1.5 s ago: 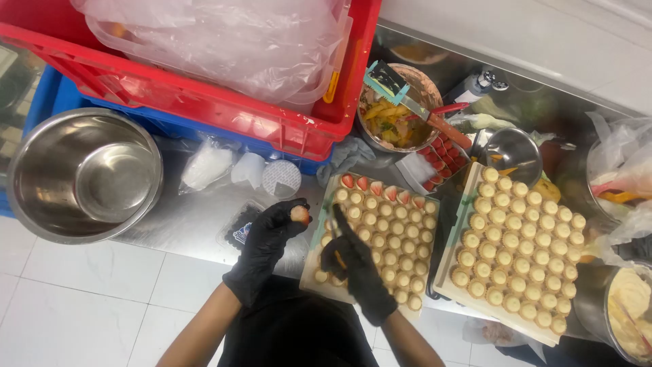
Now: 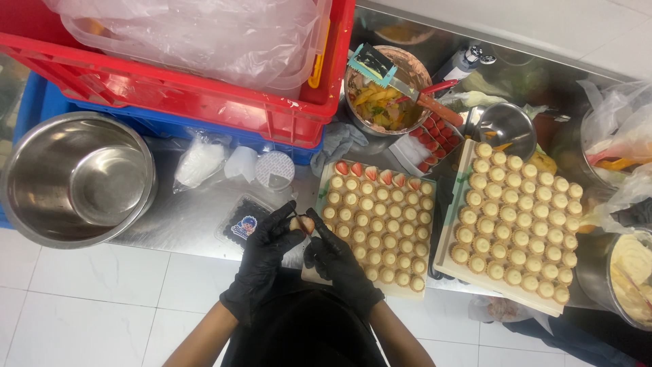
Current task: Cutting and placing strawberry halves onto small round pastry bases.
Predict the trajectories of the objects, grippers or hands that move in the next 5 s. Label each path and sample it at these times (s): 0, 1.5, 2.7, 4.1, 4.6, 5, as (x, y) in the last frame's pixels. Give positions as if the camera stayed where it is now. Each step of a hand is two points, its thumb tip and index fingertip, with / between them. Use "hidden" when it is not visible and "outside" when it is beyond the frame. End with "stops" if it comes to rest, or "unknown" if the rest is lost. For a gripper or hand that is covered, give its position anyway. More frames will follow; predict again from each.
small knife with orange handle: (305, 229) (411, 190) hidden (397, 256) (413, 259) (419, 266)
strawberry piece: (300, 223) (324, 227) hidden (334, 252) stops
strawberry half: (308, 225) (389, 203) hidden (441, 178) stops
left hand: (298, 234)/(294, 206) (340, 232)/(343, 218) (421, 175)/(421, 171) (334, 252)/(329, 245) (365, 224)/(362, 210) (428, 154)/(420, 147)
right hand: (315, 248)/(310, 212) (399, 199)/(394, 190) (404, 285)/(404, 274) (378, 279)/(379, 262) (396, 283)/(396, 263) (406, 293)/(402, 276)

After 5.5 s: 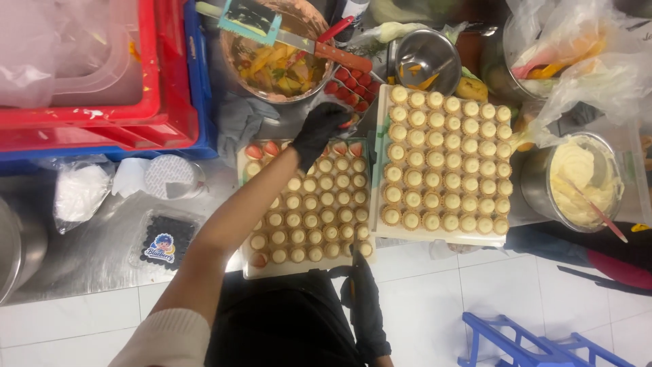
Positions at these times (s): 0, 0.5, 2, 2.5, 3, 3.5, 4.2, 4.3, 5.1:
small knife with orange handle: (354, 251) (254, 232) (222, 266) (227, 261) (292, 76) (231, 258) (248, 260) (250, 262) (277, 240)
strawberry piece: (346, 121) (265, 210) (215, 249) (238, 251) (222, 241) (235, 230) (248, 243) (246, 245) (260, 256)
left hand: (344, 115)/(343, 113) (248, 233)/(251, 207) (201, 278)/(201, 262) (214, 283)/(217, 255) (203, 271)/(208, 243) (221, 257)/(212, 236) (233, 272)/(229, 255) (232, 275)/(227, 259) (259, 276)/(263, 253)
right hand: (354, 273)/(351, 248) (270, 256)/(271, 213) (243, 283)/(228, 247) (245, 281)/(228, 245) (298, 102)/(304, 72) (246, 272)/(237, 234) (247, 289)/(249, 241) (247, 297)/(248, 244) (268, 271)/(262, 249)

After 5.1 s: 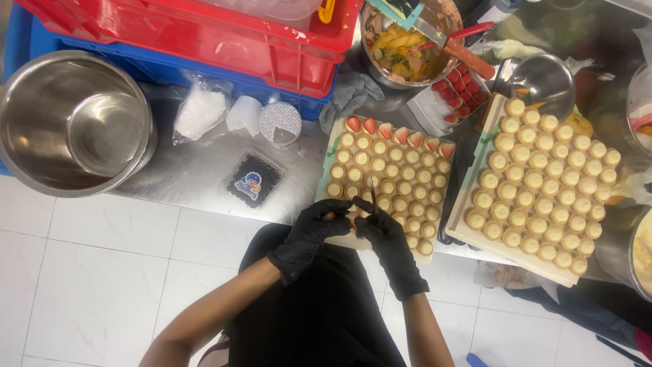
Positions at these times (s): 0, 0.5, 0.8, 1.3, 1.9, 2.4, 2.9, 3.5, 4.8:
small knife with orange handle: (373, 197) (361, 209) (343, 208) (378, 202) (364, 208) (400, 226) (419, 243) (449, 220) (360, 209)
strawberry piece: (331, 215) (315, 209) (299, 202) (357, 223) (365, 226) stops
strawberry half: (356, 213) (348, 223) stops
strawberry piece: hidden hidden hidden hidden hidden hidden hidden (449, 132) (341, 204)
left hand: (345, 226)/(349, 208) (329, 214)/(333, 202) (303, 201)/(312, 187) (360, 228)/(357, 200) (338, 186)/(334, 165) (438, 111)/(439, 91) (442, 84)/(441, 72) (443, 125)/(452, 124) (344, 217)/(354, 192)
right hand: (360, 222)/(353, 202) (352, 222)/(354, 218) (347, 222)/(354, 221) (364, 223)/(362, 216) (368, 224)/(374, 223) (391, 244)/(404, 225) (402, 261)/(409, 245) (443, 232)/(451, 206) (363, 236)/(371, 196)

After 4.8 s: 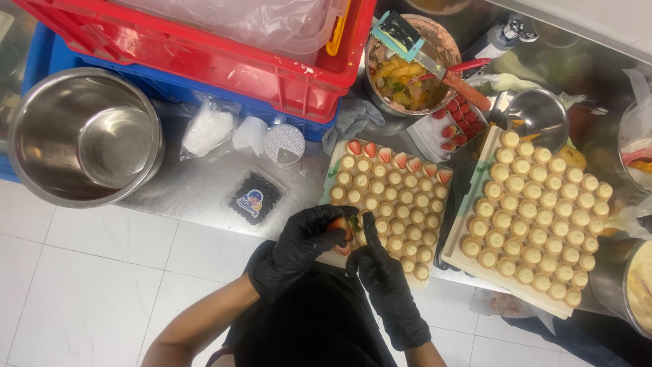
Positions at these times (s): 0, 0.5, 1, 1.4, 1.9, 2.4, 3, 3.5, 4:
small knife with orange handle: (358, 232) (420, 191) (457, 75) (348, 211) (346, 212) (332, 219) (361, 226) (382, 236) hidden
strawberry piece: (339, 226) (330, 207) (316, 198) (330, 197) (337, 217) (330, 213) (325, 235) (328, 226) (346, 241)
strawberry half: hidden hidden hidden hidden hidden hidden (343, 243) (374, 254) (377, 250)
left hand: (342, 239)/(352, 216) (321, 207)/(342, 191) (312, 205)/(320, 186) (329, 212)/(332, 185) (337, 232)/(339, 206) (328, 225)/(325, 197) (333, 241)/(339, 221) (324, 226)/(333, 211) (346, 243)/(347, 212)
right hand: (359, 259)/(368, 220) (419, 203)/(399, 211) (454, 97)/(462, 73) (354, 234)/(350, 197) (344, 246)/(351, 200) (334, 240)/(348, 201) (357, 250)/(350, 229) (375, 255)/(380, 250) (374, 252)/(378, 244)

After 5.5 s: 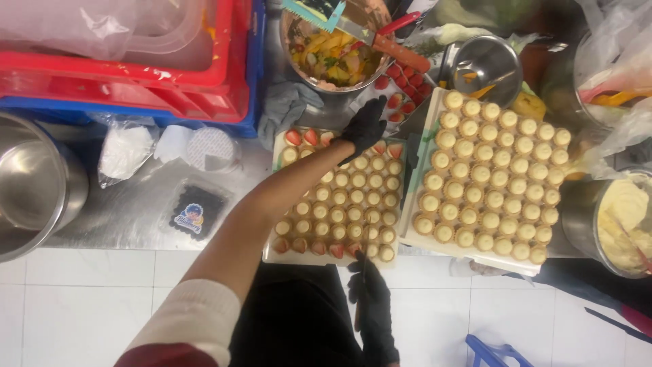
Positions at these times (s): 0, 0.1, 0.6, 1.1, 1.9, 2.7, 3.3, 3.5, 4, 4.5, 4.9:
small knife with orange handle: (365, 243) (368, 256) (373, 264) (353, 221) (269, 248) (318, 154) (256, 215) (276, 227) (243, 234) (199, 206) (210, 199)
strawberry piece: hidden hidden hidden (344, 209) (231, 237) (237, 222) (250, 197) (263, 209) (233, 226) (179, 210) (175, 211)
left hand: (386, 122)/(386, 98) (386, 103)/(391, 80) (390, 87)/(390, 81) (344, 223)/(358, 181) (237, 252)/(241, 217) (230, 238)/(246, 205) (246, 212)/(250, 187) (260, 224)/(263, 200) (230, 239)/(229, 211) (174, 223)/(175, 199) (171, 218)/(177, 194)
right hand: (355, 281)/(357, 256) (356, 286)/(352, 265) (377, 306)/(365, 275) (363, 250)/(376, 209) (278, 273)/(285, 225) (319, 172)/(325, 141) (265, 241)/(274, 191) (281, 259)/(292, 211) (247, 250)/(252, 204) (209, 250)/(196, 202) (210, 230)/(211, 218)

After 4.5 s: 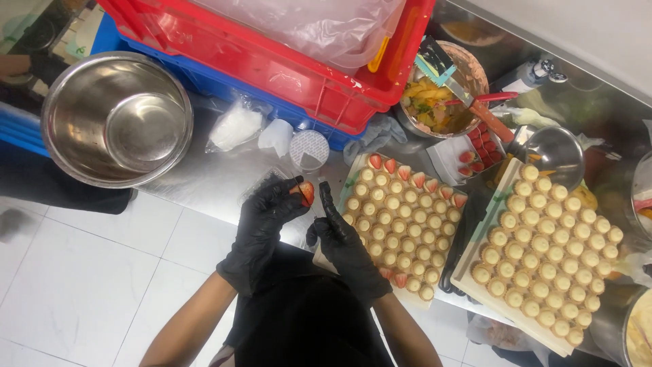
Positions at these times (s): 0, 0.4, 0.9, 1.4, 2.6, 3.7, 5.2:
small knife with orange handle: (322, 194) (322, 191) (307, 202) (352, 236) (433, 291) (435, 317) (460, 259)
strawberry piece: (304, 192) (292, 192) (269, 188) (317, 234) (411, 282) (433, 286) hidden
strawberry half: hidden hidden hidden (332, 235) (427, 275) hidden hidden
left hand: (299, 201)/(300, 181) (291, 197)/(296, 178) (266, 188)/(273, 175) (327, 237)/(332, 226) (409, 283)/(414, 276) (435, 279)/(431, 274) (437, 212)/(454, 203)
right hand: (317, 234)/(322, 189) (319, 217)/(312, 208) (295, 220)/(307, 188) (330, 249)/(335, 233) (427, 293)/(432, 294) (427, 318)/(432, 310) (447, 277)/(468, 249)

